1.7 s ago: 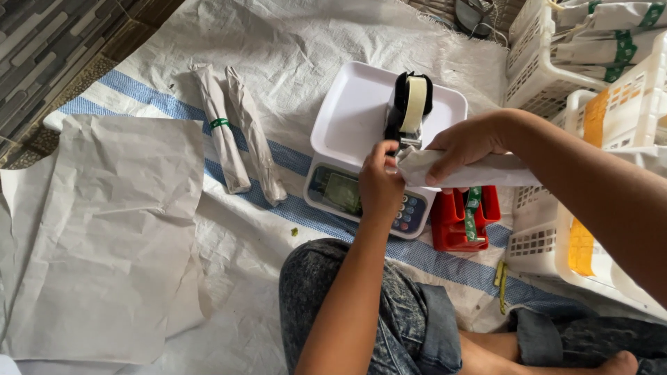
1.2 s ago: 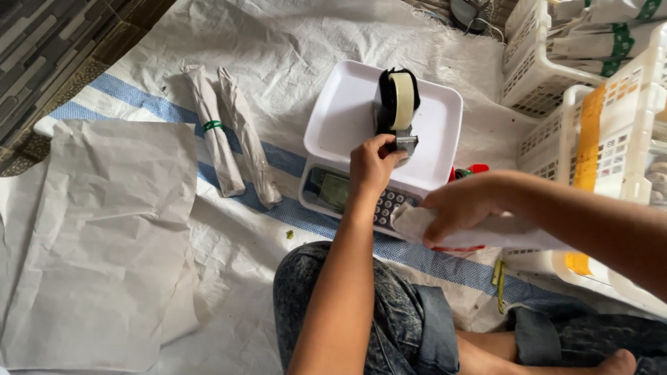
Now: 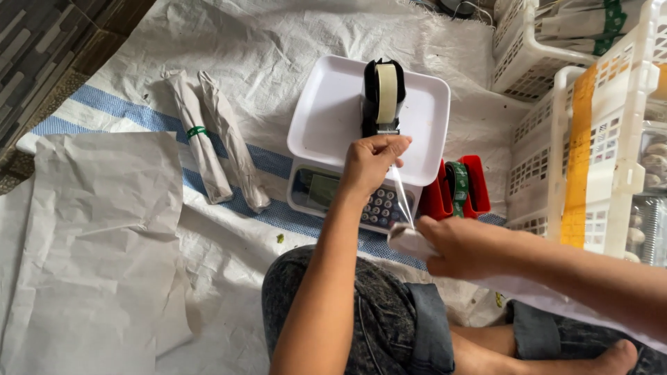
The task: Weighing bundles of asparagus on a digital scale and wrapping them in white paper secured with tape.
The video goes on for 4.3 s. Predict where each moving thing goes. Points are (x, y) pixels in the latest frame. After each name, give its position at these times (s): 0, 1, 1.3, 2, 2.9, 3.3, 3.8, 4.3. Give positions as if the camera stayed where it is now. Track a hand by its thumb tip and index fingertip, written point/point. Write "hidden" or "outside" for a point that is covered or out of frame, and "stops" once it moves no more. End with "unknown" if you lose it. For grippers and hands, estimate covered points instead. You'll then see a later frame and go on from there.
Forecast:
white paper-wrapped asparagus bundle: (526, 289) (521, 268) (644, 307) (623, 316) (590, 346) (577, 333) (556, 337) (571, 325)
black tape dispenser: (382, 104) (413, 108) stops
left hand: (407, 145)/(409, 140) (484, 232)/(486, 216) (486, 229)/(507, 237) (536, 234)/(519, 260) (499, 189)/(529, 241) (505, 201)/(472, 164) (520, 252)/(519, 204) (555, 286)/(559, 188)
right hand: (434, 259)/(432, 246) (519, 294)/(500, 202) (565, 250)/(550, 178) (543, 254)/(532, 205) (495, 275)/(505, 242) (505, 283)/(516, 256) (517, 327)/(521, 250) (551, 371)/(518, 320)

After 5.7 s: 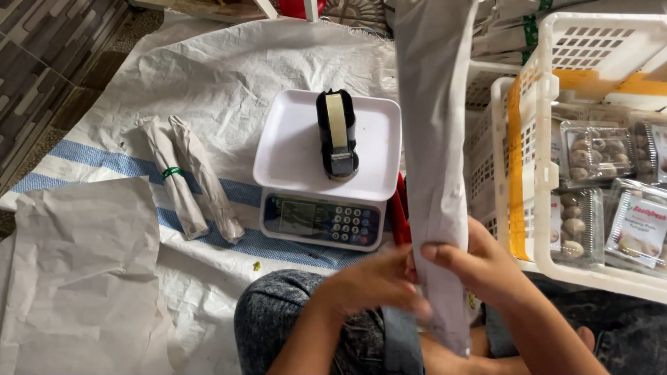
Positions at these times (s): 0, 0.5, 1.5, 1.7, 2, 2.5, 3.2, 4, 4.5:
white paper-wrapped asparagus bundle: (436, 172) (382, 217) (370, 140) (386, 197) (402, 203) (403, 203) (520, 137) (389, 163) (382, 158)
black tape dispenser: (337, 133) (337, 133) (324, 126) (320, 127) (327, 127) stops
left hand: (421, 307)/(448, 263) (363, 192)/(370, 195) (342, 161)/(338, 153) (341, 162)/(336, 153) (331, 161)/(333, 164) (354, 202)/(356, 200) (327, 187)/(331, 180) (334, 198)/(339, 193) (345, 203)/(340, 188)
right hand: (431, 256)/(417, 236) (384, 266)/(379, 255) (360, 161)/(360, 162) (379, 218)/(374, 219) (399, 221)/(372, 210) (401, 215)/(395, 221) (445, 58)/(426, 42) (390, 180)/(396, 172) (383, 177)/(390, 170)

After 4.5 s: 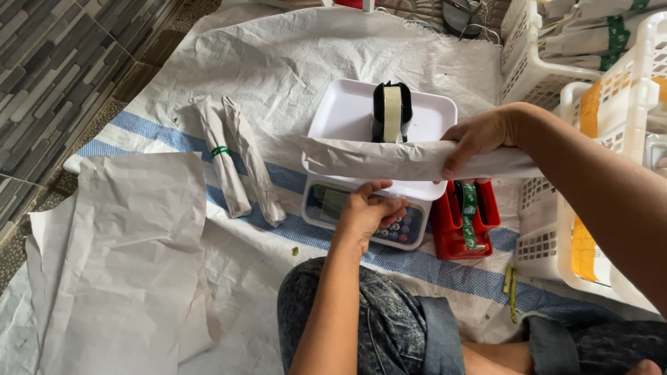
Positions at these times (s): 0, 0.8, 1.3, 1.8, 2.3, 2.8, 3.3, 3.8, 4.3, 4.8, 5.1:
white paper-wrapped asparagus bundle: (443, 159) (432, 160) (438, 181) (432, 208) (434, 212) (435, 207) (438, 203) (436, 203) (442, 203) (433, 244) (461, 269)
black tape dispenser: (392, 120) (392, 124) (388, 127) (383, 129) (385, 125) (389, 123) (392, 122) (393, 123) (387, 134) stops
left hand: (398, 202)/(392, 187) (389, 166)/(378, 165) (400, 164)/(391, 160) (382, 164)/(389, 171) (396, 157)/(405, 165) (399, 161)/(402, 165) (402, 162)/(405, 164) (403, 162)/(406, 166) (402, 168)/(403, 173) (349, 188)/(360, 171) (382, 261)/(399, 232)
right hand: (444, 179)/(449, 172) (440, 180)/(450, 180) (450, 202)/(456, 202) (465, 232)/(457, 229) (464, 234)/(455, 233) (468, 227)/(458, 231) (471, 226)/(458, 230) (471, 225)/(458, 231) (471, 224)/(461, 229) (469, 265)/(431, 246) (490, 297)/(463, 255)

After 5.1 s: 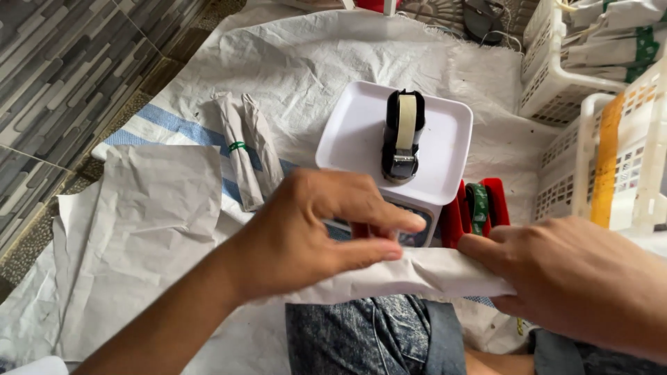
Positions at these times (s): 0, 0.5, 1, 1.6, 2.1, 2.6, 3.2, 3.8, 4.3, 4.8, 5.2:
white paper-wrapped asparagus bundle: (474, 273) (514, 318) outside outside (652, 354) (587, 348) (581, 329) (534, 333) (588, 354) (600, 351) (587, 343)
left hand: (396, 258)/(414, 230) (465, 256)/(475, 248) (542, 322)/(547, 304) (625, 341)/(636, 335) (645, 329)/(606, 339) (611, 307)/(577, 314) (625, 298)/(584, 254) (551, 253)/(521, 215) (558, 284)/(559, 242) (559, 272)/(577, 255) (543, 265)/(554, 262)
right hand: (503, 302)/(476, 259) (574, 312)/(555, 287) outside/(651, 359) outside outside outside (557, 368)/(541, 350) outside/(560, 360) unknown

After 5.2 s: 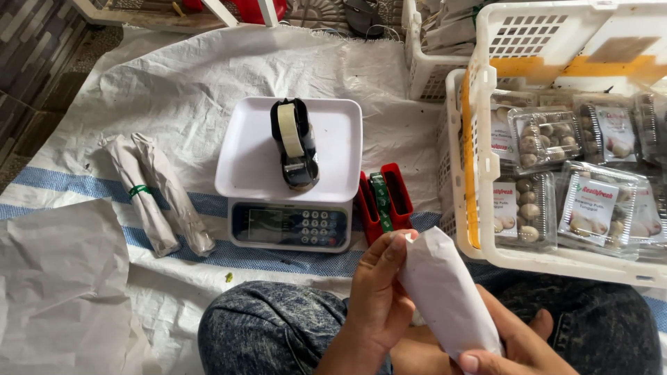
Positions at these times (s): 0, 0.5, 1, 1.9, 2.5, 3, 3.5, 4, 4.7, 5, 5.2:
white paper-wrapped asparagus bundle: (450, 302) (433, 302) (437, 298) (430, 321) (455, 316) (466, 313) (459, 318) (451, 296) (454, 311) (460, 312) (469, 313)
left hand: (398, 243)/(409, 237) (387, 259)/(384, 236) (367, 227)/(386, 212) (398, 250)/(399, 258) (400, 284)/(395, 271) (393, 261)/(390, 267) (396, 263)/(385, 271) (386, 252)/(391, 235) (419, 259)/(448, 259) (425, 274)/(458, 261) (432, 276)/(454, 274)
right hand: (463, 357)/(454, 283) (448, 349)/(431, 292) (449, 349)/(440, 293) (430, 322)/(413, 277) (450, 248)/(450, 264) (456, 236)/(467, 248) (450, 258)/(431, 266) (455, 326)/(439, 269) (452, 350)/(444, 301) (455, 336)/(455, 282) (464, 331)/(477, 235)

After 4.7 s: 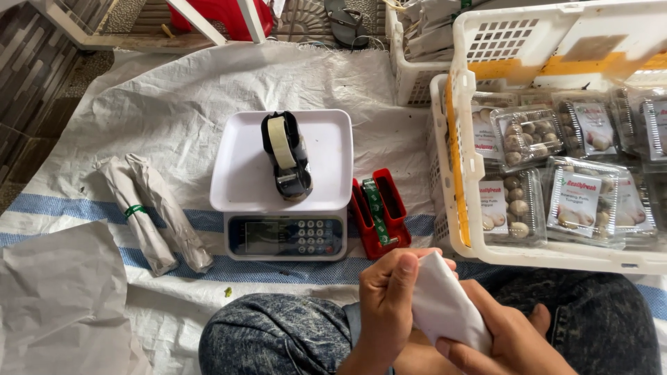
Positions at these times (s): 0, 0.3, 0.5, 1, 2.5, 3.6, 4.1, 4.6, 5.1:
white paper-wrapped asparagus bundle: (450, 310) (456, 311) (464, 311) (476, 318) (456, 319) (446, 315) (440, 308) (442, 315) (400, 291)
left hand: (412, 260)/(440, 259) (418, 275)/(450, 261) (425, 276)/(447, 273) (434, 281)/(423, 253) (428, 272)/(416, 229) (420, 259)/(399, 259) (418, 252)/(403, 227) (401, 243)/(409, 233) (326, 230)/(304, 182)
right hand: (452, 350)/(441, 301) (453, 335)/(451, 282) (460, 329)/(468, 235) (476, 304)/(449, 258) (470, 314)/(463, 262) (428, 252)/(421, 224) (427, 256)/(404, 262) (421, 251)/(407, 262) (344, 204)/(357, 230)

